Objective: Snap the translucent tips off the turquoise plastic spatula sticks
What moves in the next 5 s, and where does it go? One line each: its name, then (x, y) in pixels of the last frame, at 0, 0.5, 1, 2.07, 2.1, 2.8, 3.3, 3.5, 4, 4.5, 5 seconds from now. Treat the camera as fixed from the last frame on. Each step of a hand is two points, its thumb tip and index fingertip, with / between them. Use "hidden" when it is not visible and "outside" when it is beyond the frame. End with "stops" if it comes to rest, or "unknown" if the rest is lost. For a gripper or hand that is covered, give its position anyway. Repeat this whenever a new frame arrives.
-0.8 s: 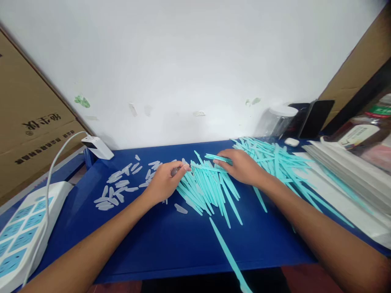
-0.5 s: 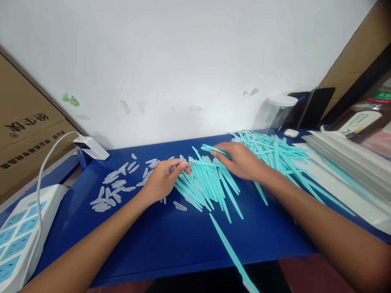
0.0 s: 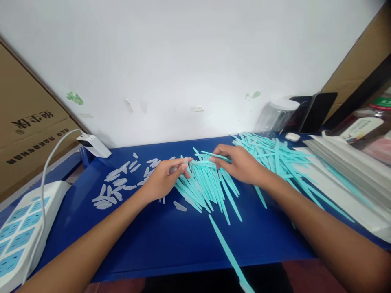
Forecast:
bunch of turquoise spatula sticks: (216, 156) (216, 159) (217, 160) (235, 139) (237, 138) (245, 124) (241, 127) (252, 116) (254, 114) (257, 124) (258, 125)
handful of translucent plastic tips: (176, 169) (177, 170) (176, 170) (163, 189) (163, 189) (163, 194) stops
left hand: (189, 165)/(191, 177) (190, 167)/(193, 171) (190, 165)/(192, 178) (182, 158)/(188, 168) (183, 159)/(188, 168) (186, 161)/(190, 171) (187, 161)/(190, 170) (184, 159)/(188, 168) (186, 161)/(188, 170) stops
right hand: (212, 159)/(217, 162) (212, 161)/(219, 171) (212, 163)/(219, 174) (229, 142)/(237, 151) (232, 140)/(240, 149) (243, 126)/(239, 129) (245, 132)/(240, 125) (253, 121)/(249, 121) (255, 119)/(251, 117) (260, 125)/(260, 126) (258, 126)/(257, 128)

